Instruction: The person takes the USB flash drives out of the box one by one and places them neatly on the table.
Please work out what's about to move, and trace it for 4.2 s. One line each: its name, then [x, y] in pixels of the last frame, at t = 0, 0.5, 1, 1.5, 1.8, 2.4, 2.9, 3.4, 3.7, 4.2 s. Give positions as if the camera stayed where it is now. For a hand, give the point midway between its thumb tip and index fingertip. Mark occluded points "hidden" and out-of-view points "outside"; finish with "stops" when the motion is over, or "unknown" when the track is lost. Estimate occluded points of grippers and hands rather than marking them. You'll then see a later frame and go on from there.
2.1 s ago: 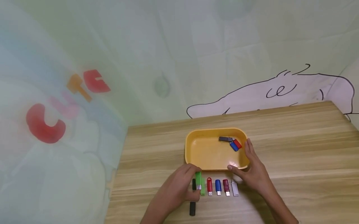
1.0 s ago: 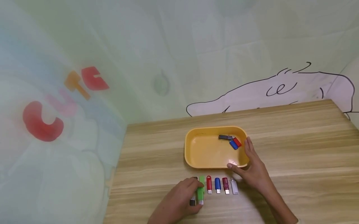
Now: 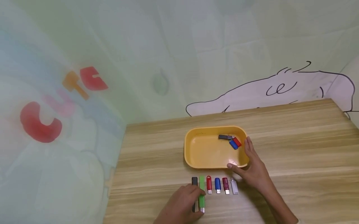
left hand: [199, 204] [198, 207] [198, 208] [198, 209] [198, 208] [197, 207] [196, 195] [198, 176] [203, 166] [209, 149]

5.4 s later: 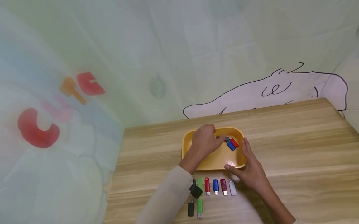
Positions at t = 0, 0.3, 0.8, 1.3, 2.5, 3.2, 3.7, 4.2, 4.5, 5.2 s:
dark gray USB flash drive: [225, 139] [225, 139] [225, 139] [227, 138] [227, 141] [220, 144] [217, 145] [214, 146] [212, 147] [209, 153]
left hand: [213, 136] [216, 137] [219, 139] [220, 140] [218, 140] [213, 145] [209, 144] [208, 146] [206, 148] [204, 153]

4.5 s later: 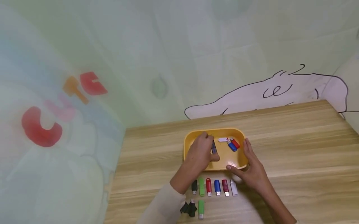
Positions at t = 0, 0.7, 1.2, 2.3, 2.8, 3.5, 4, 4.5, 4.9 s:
dark gray USB flash drive: [214, 147] [211, 154] [209, 160] [207, 176] [205, 182] [208, 192] [208, 199] [209, 204] [210, 208]
left hand: [208, 148] [206, 154] [205, 160] [202, 175] [201, 182] [203, 191] [203, 198] [205, 205] [206, 209]

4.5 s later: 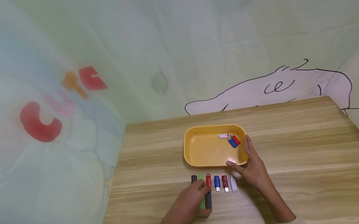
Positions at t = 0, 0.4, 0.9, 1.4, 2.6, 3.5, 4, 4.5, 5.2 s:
left hand: [205, 201] [205, 205] [205, 206] [205, 206] [205, 206] [202, 180] [203, 163] [206, 151] [213, 140]

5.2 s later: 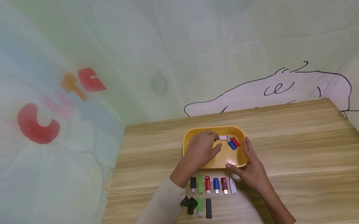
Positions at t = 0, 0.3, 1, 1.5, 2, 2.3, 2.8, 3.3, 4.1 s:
left hand: [213, 142] [215, 141] [221, 143] [224, 145] [225, 146] [225, 147] stops

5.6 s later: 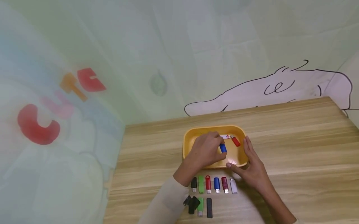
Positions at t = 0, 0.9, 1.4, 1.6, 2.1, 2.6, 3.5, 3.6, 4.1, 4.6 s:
blue USB flash drive: [223, 148] [217, 149] [214, 154] [213, 154] [212, 158] [212, 164] [218, 182] [219, 185] [219, 194] [218, 202]
left hand: [217, 148] [211, 151] [208, 155] [207, 156] [207, 159] [206, 165] [213, 182] [213, 185] [213, 194] [214, 201]

